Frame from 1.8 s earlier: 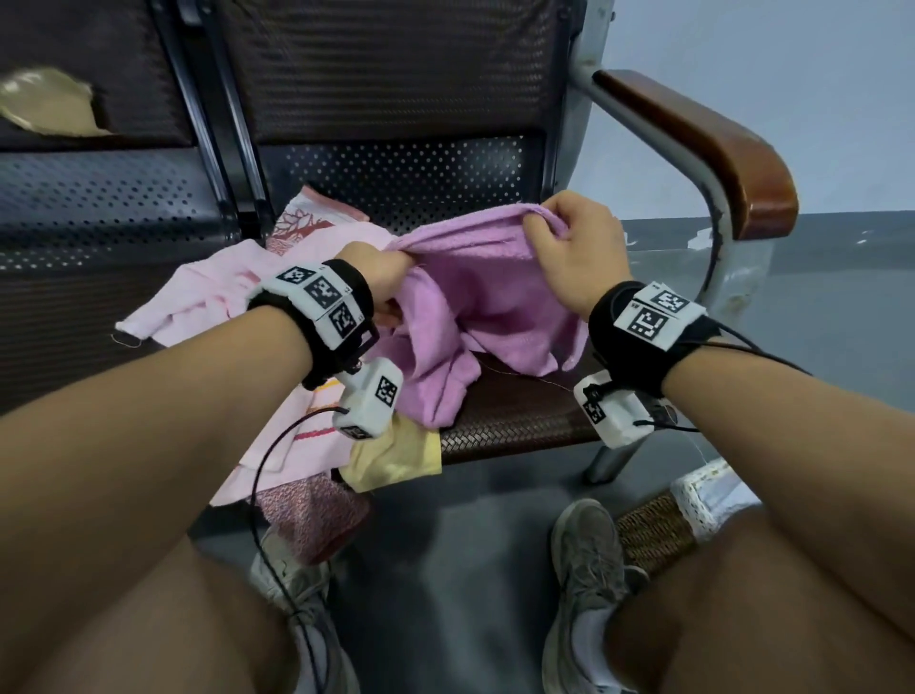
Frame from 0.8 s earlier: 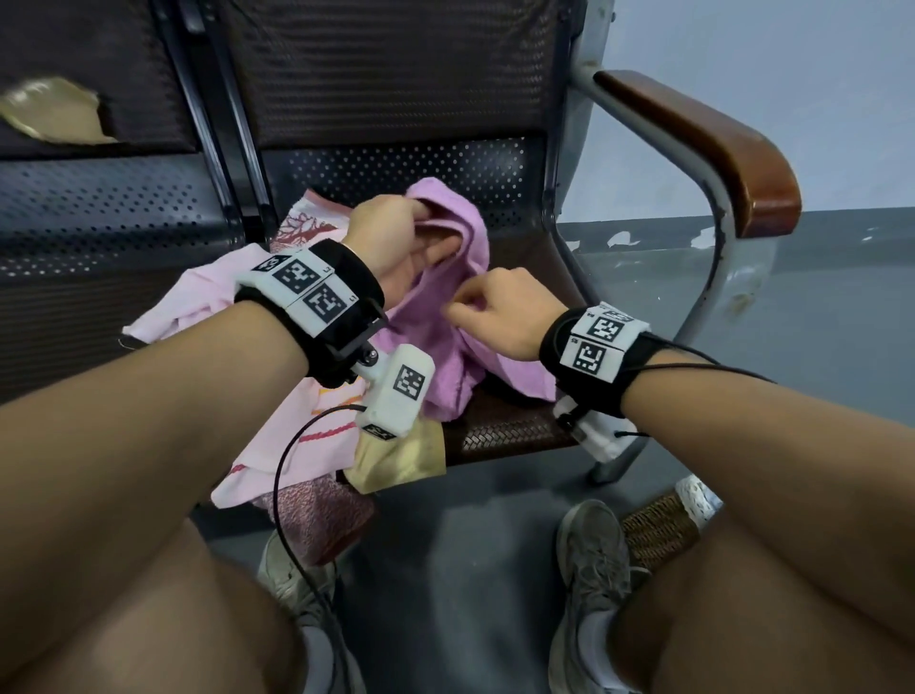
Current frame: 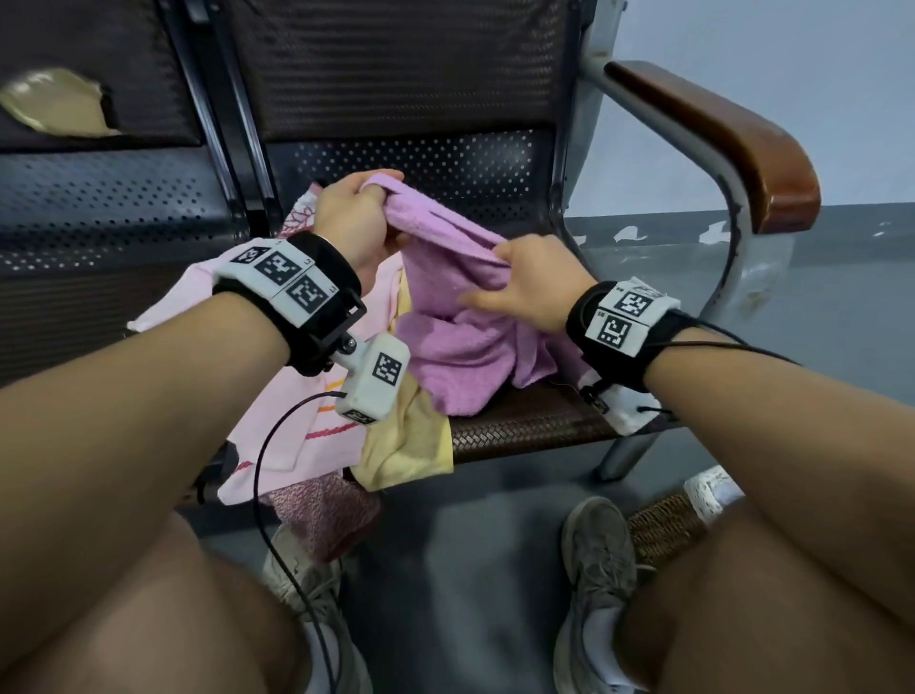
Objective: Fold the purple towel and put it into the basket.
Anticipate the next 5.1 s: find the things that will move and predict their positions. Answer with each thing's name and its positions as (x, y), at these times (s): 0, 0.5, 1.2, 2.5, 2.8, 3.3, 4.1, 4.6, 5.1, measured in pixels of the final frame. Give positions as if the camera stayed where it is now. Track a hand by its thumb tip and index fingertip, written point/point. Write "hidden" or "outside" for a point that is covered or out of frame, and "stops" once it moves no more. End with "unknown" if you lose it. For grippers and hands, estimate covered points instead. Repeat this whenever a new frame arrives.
purple towel: (457, 303) (472, 304) (469, 301) (469, 308) (472, 300) (477, 287) (476, 165) (482, 190) (516, 227)
left hand: (377, 191)/(401, 177) (369, 204)/(394, 185) (325, 223)/(342, 219) (306, 240)/(340, 219) (313, 222)/(343, 216) (339, 237)/(327, 224) outside outside (441, 121)/(455, 51)
right hand: (462, 289)/(506, 293) (546, 286)/(558, 304) (538, 267)/(547, 289) (545, 311)/(564, 321) (576, 281)/(580, 288) (576, 255)/(614, 263) (704, 9)/(695, 54) (562, 0)/(552, 42) (561, 110)/(491, 92)

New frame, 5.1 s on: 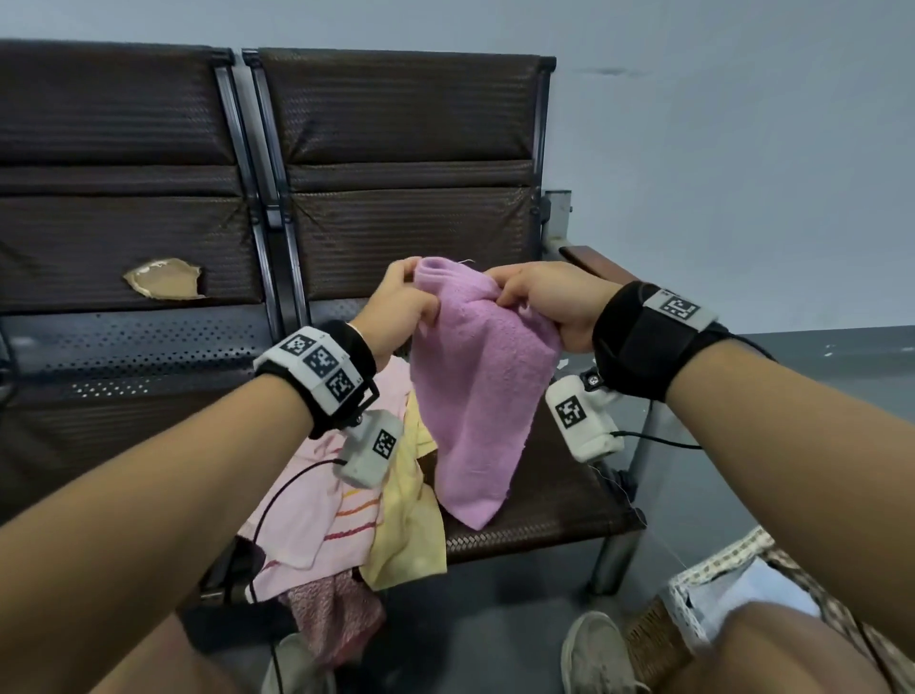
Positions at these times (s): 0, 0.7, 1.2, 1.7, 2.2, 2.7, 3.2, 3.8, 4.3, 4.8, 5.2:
purple towel: (482, 379) (471, 297) (467, 452) (471, 454) (468, 450) (467, 448) (471, 441) (447, 436) (546, 428) (831, 587) outside
left hand: (433, 320)/(443, 276) (429, 224)/(432, 225) (419, 458)/(412, 469) (424, 416)/(426, 422) (450, 452)/(447, 437) (428, 455)/(420, 463) (444, 454)/(440, 425) (430, 408)/(423, 401) (543, 396)/(540, 388) (807, 562)/(785, 571) (803, 672)/(775, 664)
right hand: (504, 314)/(462, 306) (526, 243)/(512, 255) (519, 467)/(533, 475) (504, 422)/(510, 426) (495, 459)/(495, 446) (516, 453)/(527, 460) (502, 421)/(518, 439) (464, 444)/(475, 430) (560, 398)/(555, 397) (847, 556)/(829, 554) (839, 693)/outside

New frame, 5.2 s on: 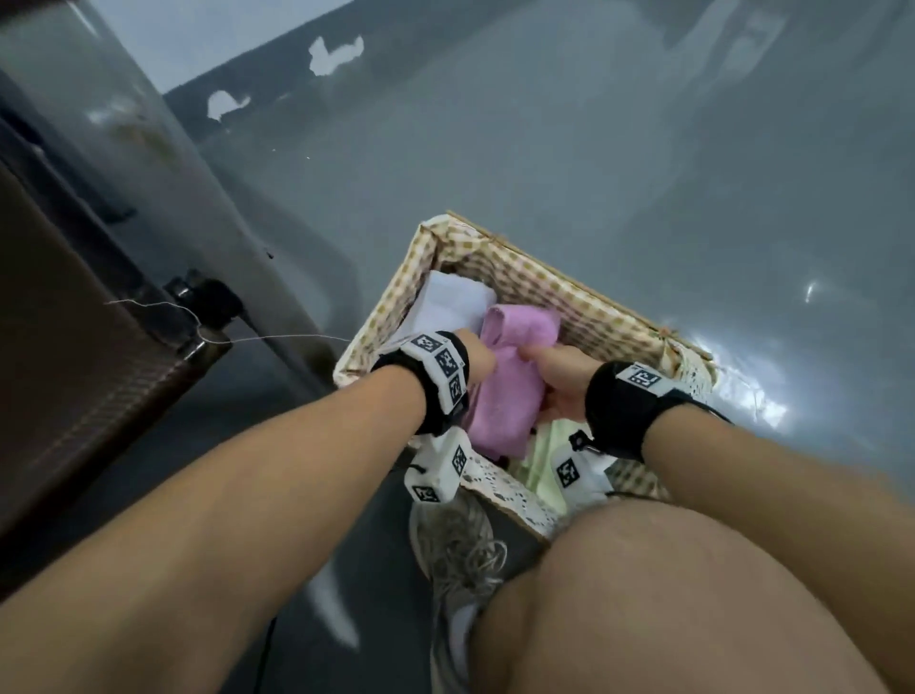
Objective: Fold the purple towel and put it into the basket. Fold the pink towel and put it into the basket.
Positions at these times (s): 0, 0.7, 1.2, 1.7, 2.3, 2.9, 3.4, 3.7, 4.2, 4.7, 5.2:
purple towel: (510, 379) (285, 554) stops
left hand: (491, 354)/(476, 359) (179, 250)/(190, 247) outside outside outside outside outside outside outside outside outside
right hand: (520, 351)/(512, 368) (195, 192)/(220, 197) outside outside outside outside outside outside outside outside outside

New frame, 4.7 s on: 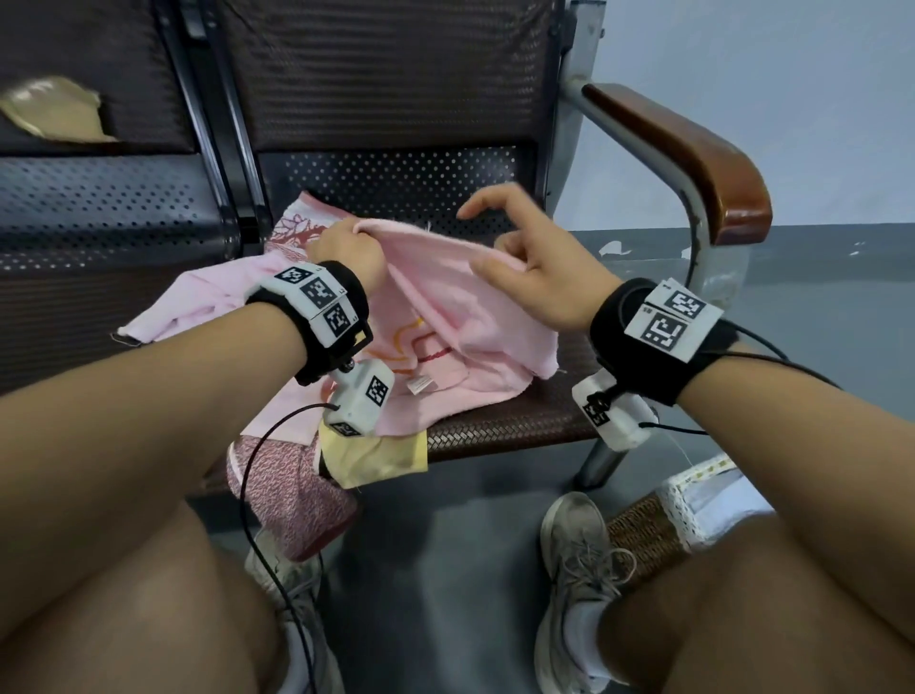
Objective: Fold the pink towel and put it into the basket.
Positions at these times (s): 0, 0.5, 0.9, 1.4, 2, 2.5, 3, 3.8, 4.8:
pink towel with orange and red stripes: (446, 326) (446, 334) (427, 342) (447, 336) (446, 330) (446, 329) (429, 313) (449, 215) (471, 262)
left hand: (308, 257)/(355, 252) (454, 253)/(450, 233) (396, 199)/(413, 233) (394, 274)/(375, 275) (326, 246)/(367, 226) (324, 237)/(336, 246) (304, 229)/(323, 244) (292, 94)/(284, 88) (482, 112)/(498, 126)
right hand: (482, 254)/(467, 228) (487, 274)/(477, 275) (419, 310)/(451, 334) (487, 265)/(515, 290) (511, 309)/(555, 320) (520, 297)/(551, 325) (548, 274)/(545, 289) (571, 52)/(583, 110) (534, 164)/(510, 155)

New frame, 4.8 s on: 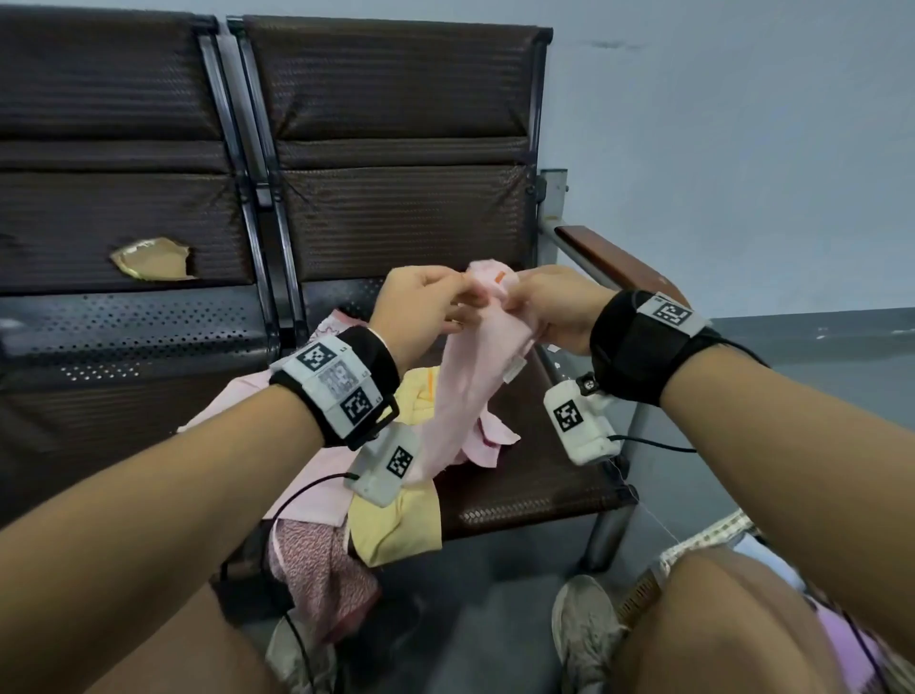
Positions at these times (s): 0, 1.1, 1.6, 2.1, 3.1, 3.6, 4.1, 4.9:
pink towel with orange and red stripes: (472, 369) (490, 303) (485, 452) (466, 424) (474, 442) (474, 436) (459, 421) (731, 485)
left hand: (474, 285)/(485, 291) (449, 302)/(442, 290) (445, 455)/(449, 459) (425, 371)/(421, 378) (428, 408)/(423, 417) (438, 467)/(449, 421) (432, 378)/(413, 374) (750, 477)/(733, 458)
right hand: (512, 309)/(495, 304) (529, 279)/(525, 287) (529, 451)/(530, 453) (497, 367)/(501, 361) (507, 425)/(517, 426) (494, 406)/(498, 384) (454, 423)/(468, 421) (757, 465)/(732, 468)

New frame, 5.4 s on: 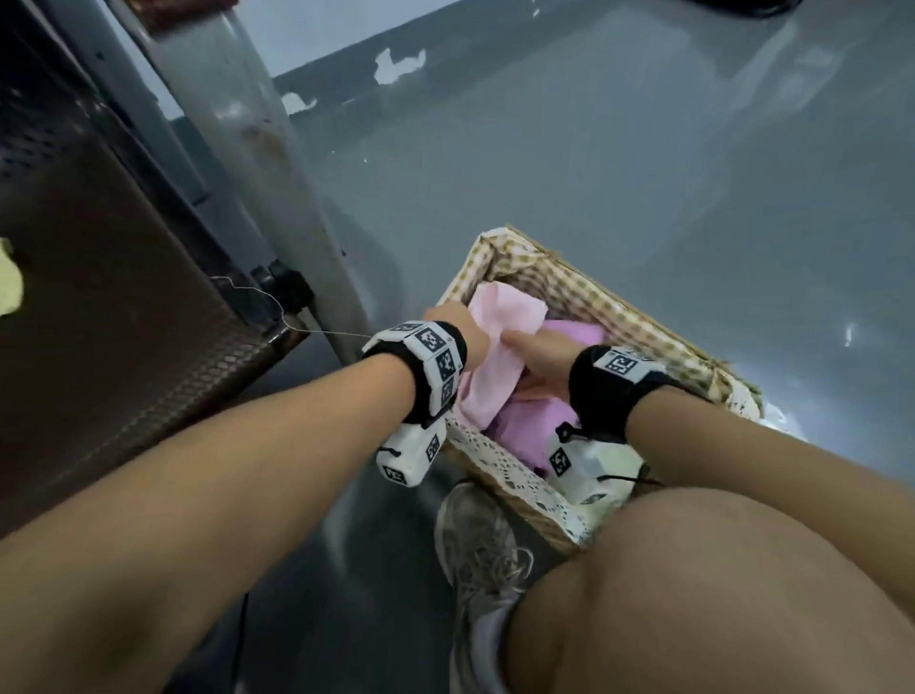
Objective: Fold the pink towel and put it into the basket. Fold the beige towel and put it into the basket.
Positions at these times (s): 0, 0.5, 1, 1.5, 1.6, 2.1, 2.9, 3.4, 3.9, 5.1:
pink towel with orange and red stripes: (496, 351) (485, 352) (471, 338) (471, 338) (471, 338) (471, 338) (471, 338) (471, 338) (471, 338) hidden
pale yellow (beige) striped towel: (9, 278) (9, 278) (9, 278) (9, 278) (47, 439) outside (18, 330) outside outside outside
left hand: (479, 327)/(462, 321) (473, 317)/(461, 335) outside outside outside outside outside outside outside outside
right hand: (499, 338)/(499, 352) (498, 318)/(514, 330) outside outside outside outside outside outside outside outside

